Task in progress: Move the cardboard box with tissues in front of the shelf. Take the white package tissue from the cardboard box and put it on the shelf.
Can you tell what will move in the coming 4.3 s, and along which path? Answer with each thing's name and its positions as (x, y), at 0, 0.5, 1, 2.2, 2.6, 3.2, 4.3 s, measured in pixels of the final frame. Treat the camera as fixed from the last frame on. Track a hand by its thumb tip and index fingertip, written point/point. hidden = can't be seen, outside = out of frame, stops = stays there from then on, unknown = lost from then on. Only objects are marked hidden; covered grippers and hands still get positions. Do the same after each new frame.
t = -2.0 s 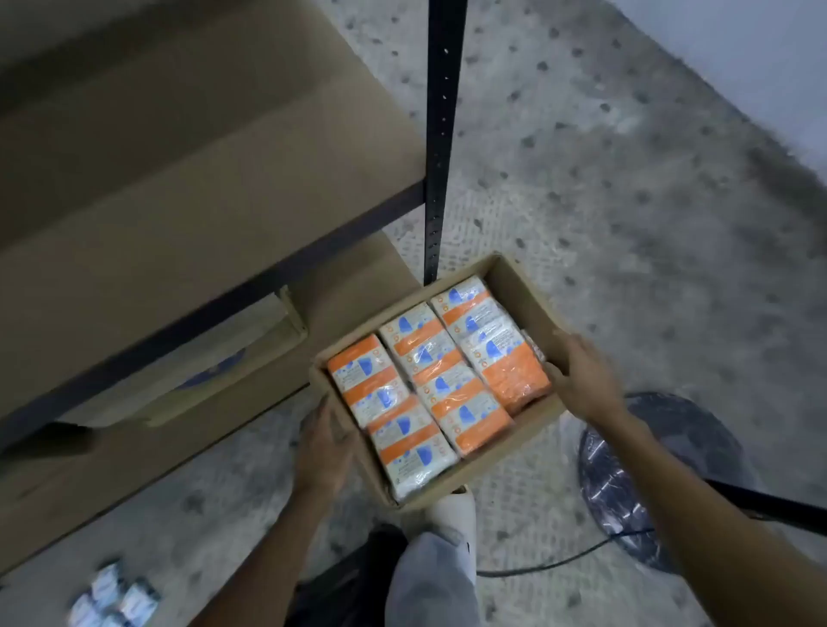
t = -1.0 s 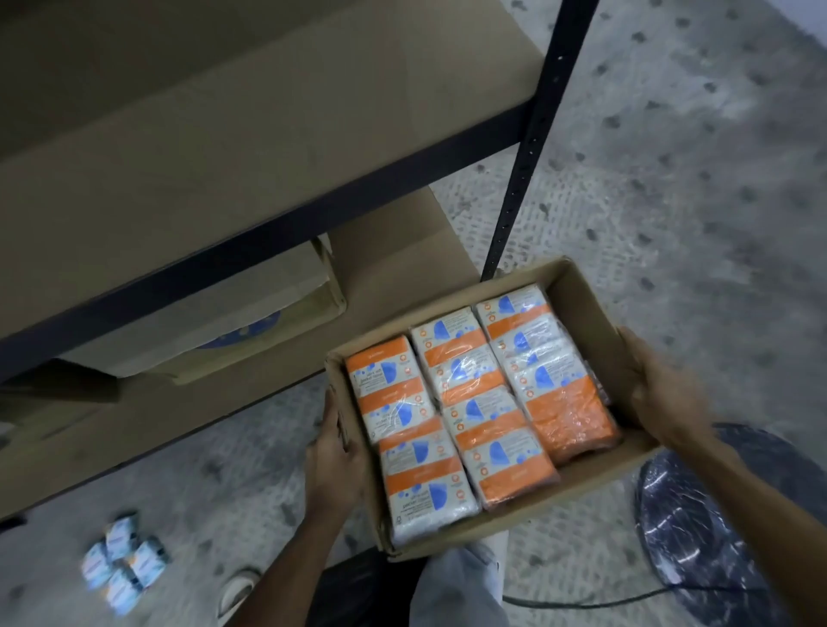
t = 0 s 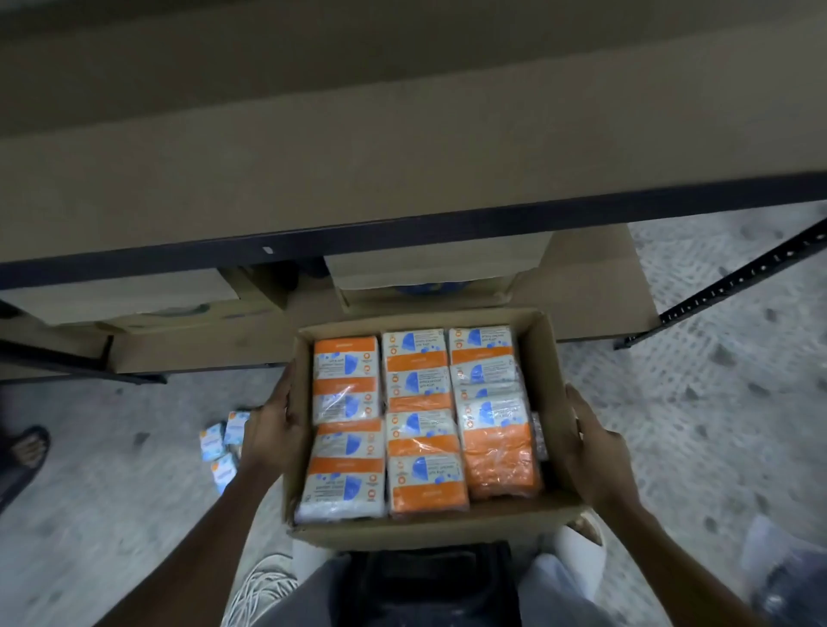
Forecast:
open cardboard box of tissues: (433, 429) (411, 428) (412, 430) (394, 506) stops
white and orange tissue pack with white end: (345, 428) (345, 428) (345, 428) (345, 428) (335, 424) (340, 425) (368, 459)
left hand: (299, 394)/(292, 355) (296, 398)/(283, 363) (299, 382)/(282, 349) (308, 425)/(302, 392) (330, 409)/(325, 376) (347, 398)/(330, 360) (321, 419)/(339, 410)
right hand: (564, 423)/(571, 380) (525, 409)/(538, 354) (534, 386)/(544, 340) (399, 417)/(411, 375) (302, 492)/(335, 436) (307, 503)/(329, 462) (371, 501)/(361, 481)

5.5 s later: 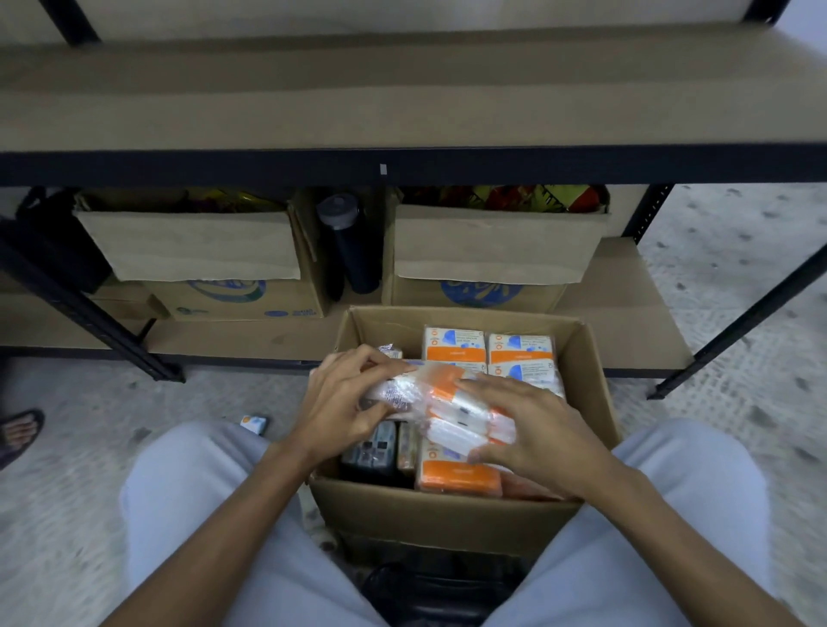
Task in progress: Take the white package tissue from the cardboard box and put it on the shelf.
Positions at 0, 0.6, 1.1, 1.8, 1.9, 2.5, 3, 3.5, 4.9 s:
white and orange tissue pack with white end: (437, 403) (445, 299) (468, 111) (446, 75) (446, 78) (451, 84) (522, 57) (553, 49) (795, 29)
left hand: (385, 400)/(406, 362) (405, 317)/(414, 266) (412, 126)/(421, 63) (417, 94)/(422, 44) (419, 97)/(422, 44) (420, 102)/(418, 32) (416, 86)/(425, 60) (508, 104)/(507, 89) (696, 84)/(683, 68)
right hand: (463, 454)/(456, 371) (503, 333)/(485, 267) (542, 139)/(526, 66) (500, 105)/(491, 37) (498, 109)/(492, 39) (518, 81)/(514, 37) (542, 61)/(574, 29) (557, 87)/(587, 31) (793, 55)/outside

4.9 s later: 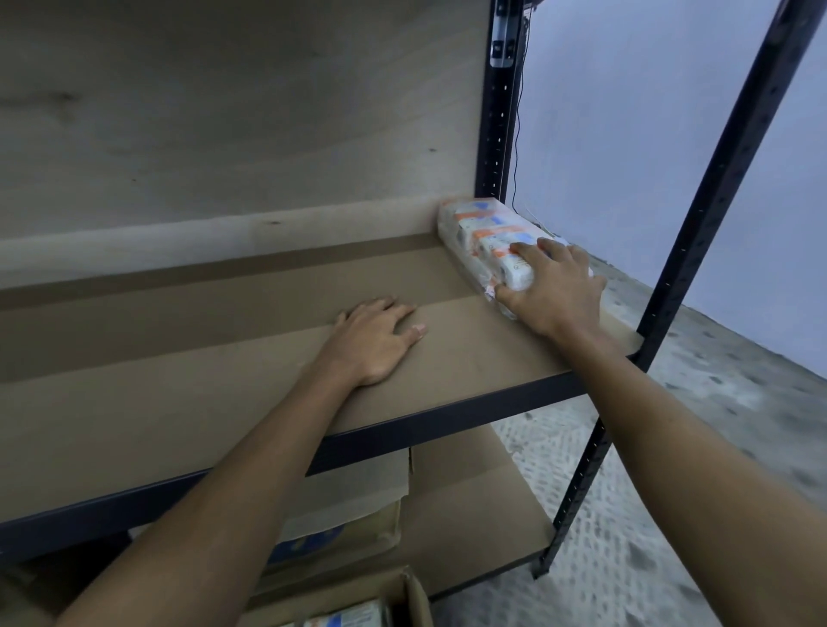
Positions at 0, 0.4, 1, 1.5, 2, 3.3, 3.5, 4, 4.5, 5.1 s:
left hand: (422, 321)/(414, 298) (421, 320)/(415, 298) (423, 320)/(415, 298) (418, 329)/(415, 310) (387, 409)/(394, 374) outside outside outside outside outside
right hand: (494, 284)/(516, 245) (497, 274)/(515, 238) (498, 274)/(516, 235) (509, 282)/(522, 240) (509, 328)/(508, 284) outside outside outside outside outside

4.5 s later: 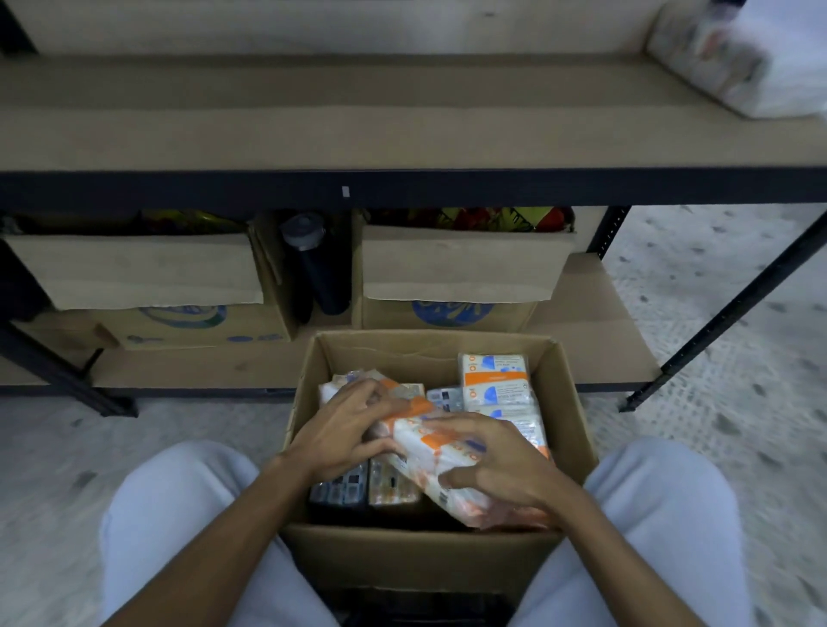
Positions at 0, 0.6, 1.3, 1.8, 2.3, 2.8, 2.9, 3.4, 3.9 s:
white and orange tissue pack with orange end: (424, 446) (416, 403) (403, 226) (421, 127) (412, 118) (441, 88) (453, 82) (461, 79) (515, 69)
left hand: (403, 437)/(414, 395) (406, 405)/(409, 363) (406, 207)/(391, 153) (422, 98)/(418, 51) (422, 97)/(426, 50) (402, 114)/(379, 78) (407, 123)/(391, 105) (407, 125)/(394, 108) (443, 122)/(432, 102)
right hand: (437, 483)/(421, 417) (459, 441)/(437, 381) (498, 268)/(450, 168) (495, 127)/(459, 57) (454, 137)/(449, 61) (459, 105)/(464, 49) (460, 101)/(471, 47) (464, 116)/(481, 55) (519, 98)/(532, 58)

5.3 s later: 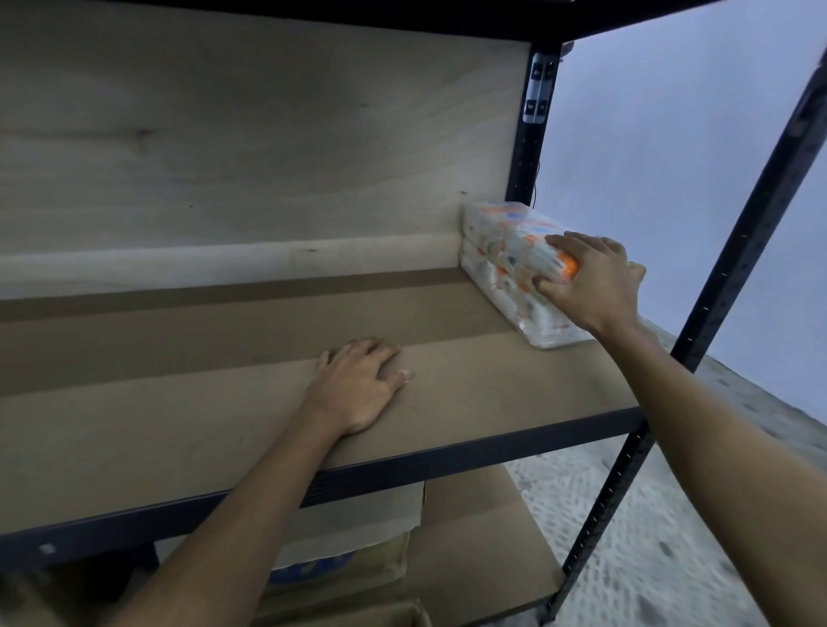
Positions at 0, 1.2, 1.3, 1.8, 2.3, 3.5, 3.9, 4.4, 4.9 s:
left hand: (408, 365)/(399, 339) (409, 364)/(400, 339) (409, 364)/(400, 339) (405, 370)/(400, 351) (367, 496)/(388, 455) outside outside outside outside
right hand: (536, 277)/(549, 239) (536, 267)/(545, 235) (537, 266)/(547, 235) (550, 269)/(559, 247) (496, 401)/(488, 370) outside outside outside outside

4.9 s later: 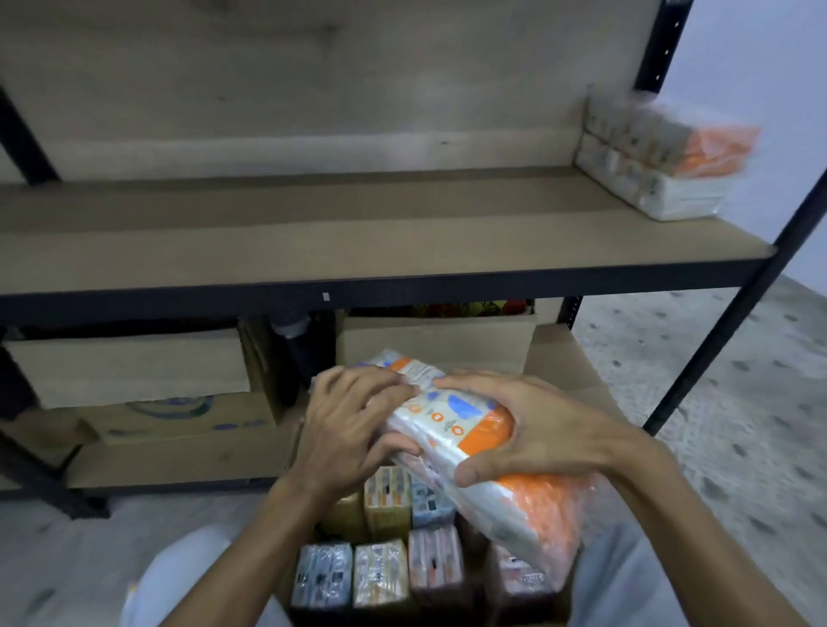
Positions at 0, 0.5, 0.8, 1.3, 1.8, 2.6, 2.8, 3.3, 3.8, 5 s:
white and orange tissue pack with long orange flap: (465, 452) (437, 315) (426, 240) (413, 227) (411, 222) (441, 199) (439, 199) (457, 194) (524, 189) (709, 58)
left hand: (418, 426)/(410, 384) (393, 298)/(372, 248) (391, 226)/(377, 189) (389, 214)/(384, 185) (386, 217)/(372, 181) (401, 238)/(392, 223) (401, 239)/(392, 222) (401, 239)/(391, 222) (451, 233)/(444, 218) (538, 223)/(528, 208)
right hand: (453, 482)/(426, 371) (433, 353)/(404, 240) (423, 259)/(401, 182) (415, 232)/(400, 181) (423, 233)/(415, 173) (442, 246)/(461, 179) (448, 241)/(460, 185) (460, 230)/(473, 178) (530, 219)/(546, 175) (720, 63)/(747, 24)

